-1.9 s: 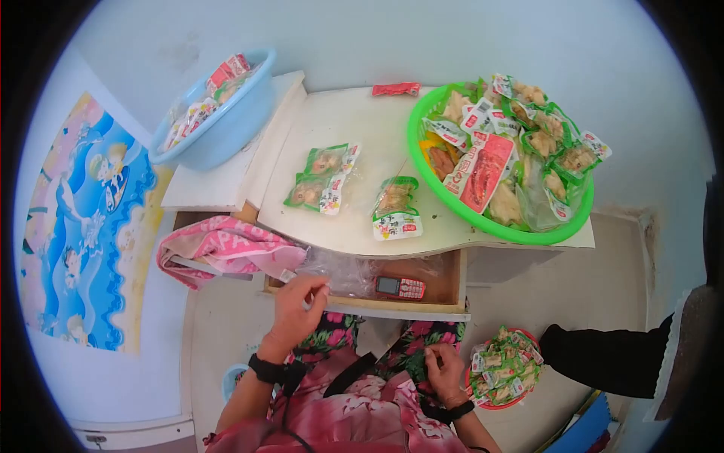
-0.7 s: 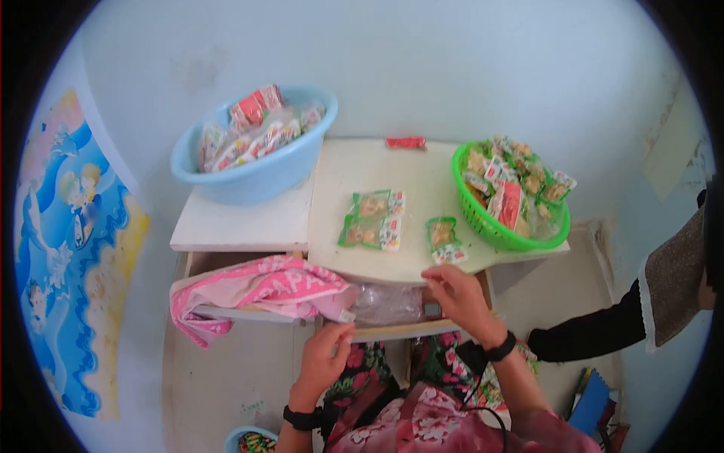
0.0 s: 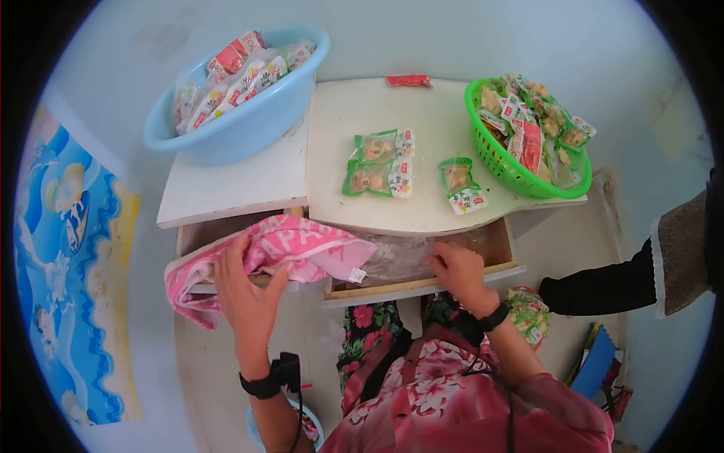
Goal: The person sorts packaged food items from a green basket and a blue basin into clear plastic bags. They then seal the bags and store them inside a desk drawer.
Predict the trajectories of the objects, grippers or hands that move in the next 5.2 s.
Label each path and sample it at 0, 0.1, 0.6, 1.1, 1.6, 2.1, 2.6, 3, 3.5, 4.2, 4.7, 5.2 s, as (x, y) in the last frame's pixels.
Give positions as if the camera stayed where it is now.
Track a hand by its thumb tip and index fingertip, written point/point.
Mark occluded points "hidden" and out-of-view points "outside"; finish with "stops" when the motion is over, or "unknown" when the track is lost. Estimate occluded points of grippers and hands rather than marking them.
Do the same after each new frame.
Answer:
pink patterned towel: (271, 249) (278, 254) (250, 257) (243, 260) stops
green basket of snack packets: (528, 137) (528, 137) (528, 137) (528, 137) (528, 137) (528, 137) (531, 117) (527, 113) stops
clear zip bag: (402, 256) (404, 257) (435, 255) (451, 254) (475, 247) (379, 240) (326, 236) (312, 241) (340, 244) (341, 245) (414, 153) (373, 164)
clear zip bag with green snack packets: (382, 164) (382, 164) (382, 164) (382, 164) (382, 164) (382, 164) (382, 164) (382, 164) (384, 157) (455, 138) stops
green and white snack packet: (462, 185) (462, 185) (462, 185) (462, 185) (462, 185) (462, 185) (462, 185) (462, 185) (462, 185) (457, 188) (485, 181) (483, 179)
left hand: (282, 264)/(257, 257) (272, 261)/(255, 261) (224, 249)/(220, 246) (273, 234)/(268, 208) (472, 292)/(470, 277) (375, 263)/(377, 262) (319, 260)/(319, 255) (299, 274)/(298, 268) (330, 284)/(327, 276) (330, 275)/(316, 258) (454, 184)/(454, 172) (406, 191)/(400, 186)
right hand: (431, 259)/(438, 258) (439, 259)/(446, 259) (487, 255)/(492, 253) (498, 255)/(501, 252) (475, 315)/(479, 298) (541, 197)/(554, 168) (545, 163)/(550, 143) (535, 157)/(541, 123) (389, 218)/(366, 194) (456, 173)/(447, 156) (521, 200)/(523, 185) (486, 195)/(492, 176)

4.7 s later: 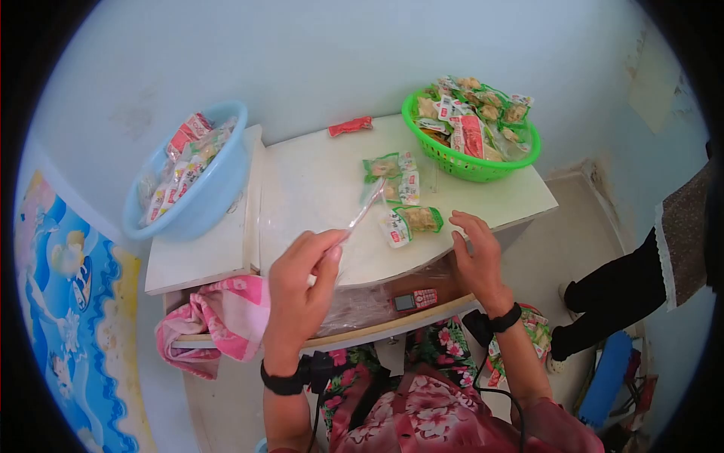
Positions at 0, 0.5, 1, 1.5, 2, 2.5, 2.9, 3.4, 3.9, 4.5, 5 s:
clear zip bag: (322, 215) (310, 223) (320, 232) (328, 233) (341, 241) (353, 239) (354, 238) (354, 238) (354, 238) (354, 238) (344, 227)
green and white snack packet: (412, 223) (408, 222) (423, 246) (424, 289) (424, 289) (424, 289) (426, 288) (464, 272) (466, 298) (422, 297) (463, 277)
red mobile phone: (415, 300) (415, 300) (415, 300) (415, 300) (415, 300) (415, 300) (417, 299) (420, 297) (427, 274) (411, 278) (411, 278)
left hand: (332, 250)/(336, 237) (330, 249)/(325, 245) (365, 271)/(361, 261) (360, 277)/(357, 267) (351, 268)/(338, 244) (335, 278)/(317, 251) (403, 307)/(399, 295) (438, 305)/(414, 317) (432, 289)/(430, 278) (407, 302)/(392, 284) (383, 263)/(378, 261)
right hand: (457, 233)/(456, 218) (421, 235)/(426, 213) (425, 233)/(434, 219) (401, 235)/(395, 217) (380, 228)/(383, 214) (407, 224)/(403, 216) (437, 299)/(444, 286) (472, 276)/(467, 266) (481, 293)/(474, 291) (445, 293)/(437, 288) (483, 280)/(477, 271)

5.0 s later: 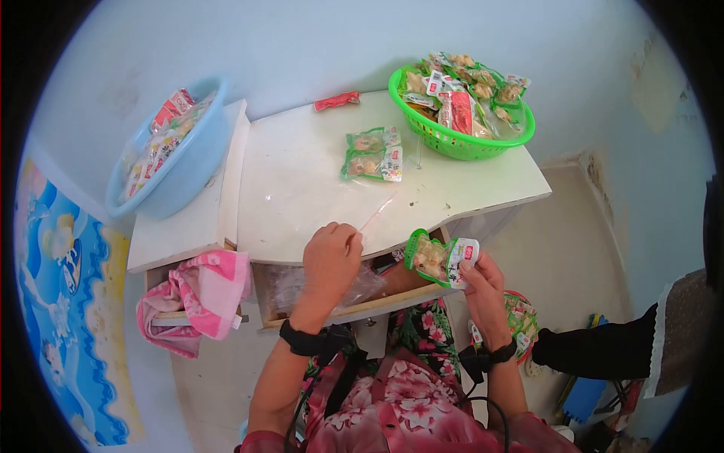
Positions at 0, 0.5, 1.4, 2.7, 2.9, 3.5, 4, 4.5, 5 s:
clear zip bag: (322, 202) (334, 216) (292, 238) (317, 221) (318, 221) (318, 220) (318, 219) (310, 220) (316, 225)
green and white snack packet: (441, 258) (392, 240) (280, 256) (255, 230) (253, 231) (268, 230) (268, 230) (268, 230) (293, 235)
left hand: (360, 240)/(354, 237) (392, 247)/(392, 241) (333, 221)/(332, 217) (310, 227)/(307, 213) (311, 231)/(308, 214) (345, 252)/(321, 203) (351, 240)/(335, 212) (348, 239)/(343, 216) (274, 240)/(266, 226)
right hand: (466, 263)/(459, 253) (405, 250)/(399, 244) (338, 228)/(335, 223) (370, 219)/(356, 214) (397, 170)/(404, 154) (395, 184)/(407, 159) (385, 224)/(384, 218) (327, 240)/(327, 213) (313, 244)/(324, 216)

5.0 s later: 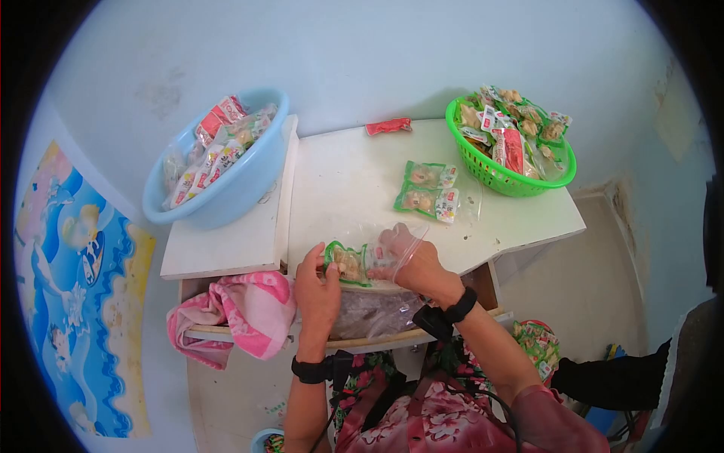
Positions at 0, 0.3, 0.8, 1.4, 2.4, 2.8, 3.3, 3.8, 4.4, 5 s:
clear zip bag: (373, 253) (384, 254) (385, 233) (347, 195) (339, 212) stops
clear zip bag with green snack packets: (430, 191) (430, 191) (430, 191) (430, 191) (437, 209) (443, 230) (449, 234) (436, 257) (433, 255) (415, 254)
green and white snack packet: (358, 263) (369, 259) (464, 255) (531, 257) (505, 250) (549, 263) (500, 260) (462, 253) (443, 264) hidden
left hand: (332, 264)/(323, 249) (330, 253)/(329, 251) (340, 198)/(341, 199) (331, 187)/(307, 163) (441, 265)/(438, 261) (481, 279)/(478, 269) (499, 270)/(500, 260) (499, 300)/(495, 261) (420, 292)/(401, 237) (417, 286)/(420, 242)
right hand: (372, 272)/(384, 244) (387, 255)/(397, 257) (470, 263)/(470, 263) (527, 267)/(529, 272) (497, 254)/(495, 248) (550, 267)/(548, 260) (508, 267)/(504, 259) (479, 251)/(472, 242) (453, 244)/(459, 244) (432, 244)/(438, 251)

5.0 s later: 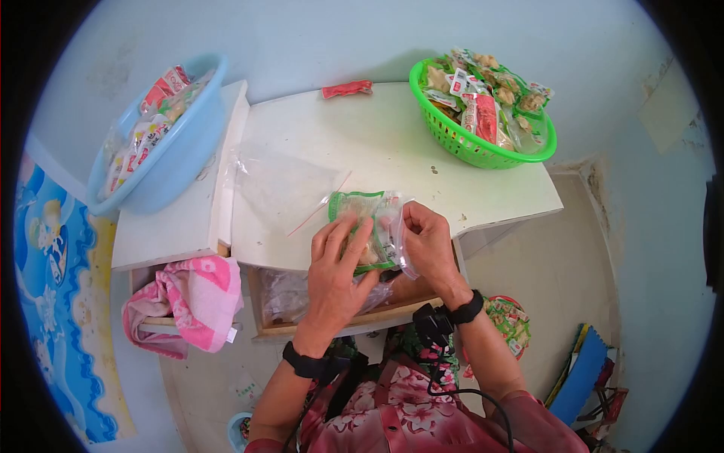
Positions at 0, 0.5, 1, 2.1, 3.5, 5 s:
clear zip bag with green snack packets: (368, 231) (377, 228) (366, 217) (347, 226) (371, 230) (345, 226)
green and white snack packet: hidden hidden hidden (502, 154) (464, 210) (363, 204)
left hand: (369, 268)/(370, 219) (362, 268)/(365, 231) (353, 259)/(345, 219) (336, 258)/(338, 213) (350, 243)/(355, 200) (433, 252)/(436, 236)
right hand: (387, 220)/(395, 228) (424, 218)/(423, 193) (463, 185)/(454, 179) (529, 182)/(523, 168) (474, 226)/(493, 205) (399, 230)/(396, 204)

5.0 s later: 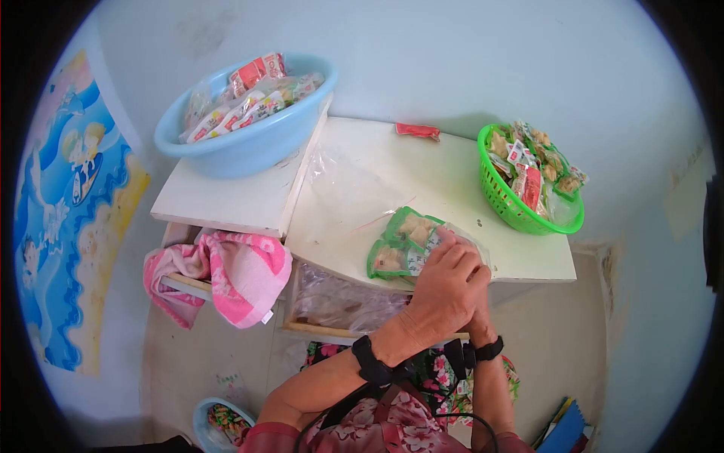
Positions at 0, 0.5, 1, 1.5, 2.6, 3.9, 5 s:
clear zip bag with green snack packets: (416, 247) (426, 248) (432, 253) (432, 257) (425, 235) (411, 234) (406, 234)
left hand: (478, 285)/(484, 272) (400, 249)/(398, 213) (400, 257)/(416, 216) (413, 266)/(419, 220) (410, 259)/(383, 210) (408, 256)/(401, 216) (409, 255)/(405, 233)
right hand: (453, 262)/(453, 241) (441, 255)/(451, 245) (455, 253)/(452, 237) (447, 253)/(447, 252) (436, 251)/(460, 206) (432, 264)/(432, 224) (448, 224)/(443, 215)

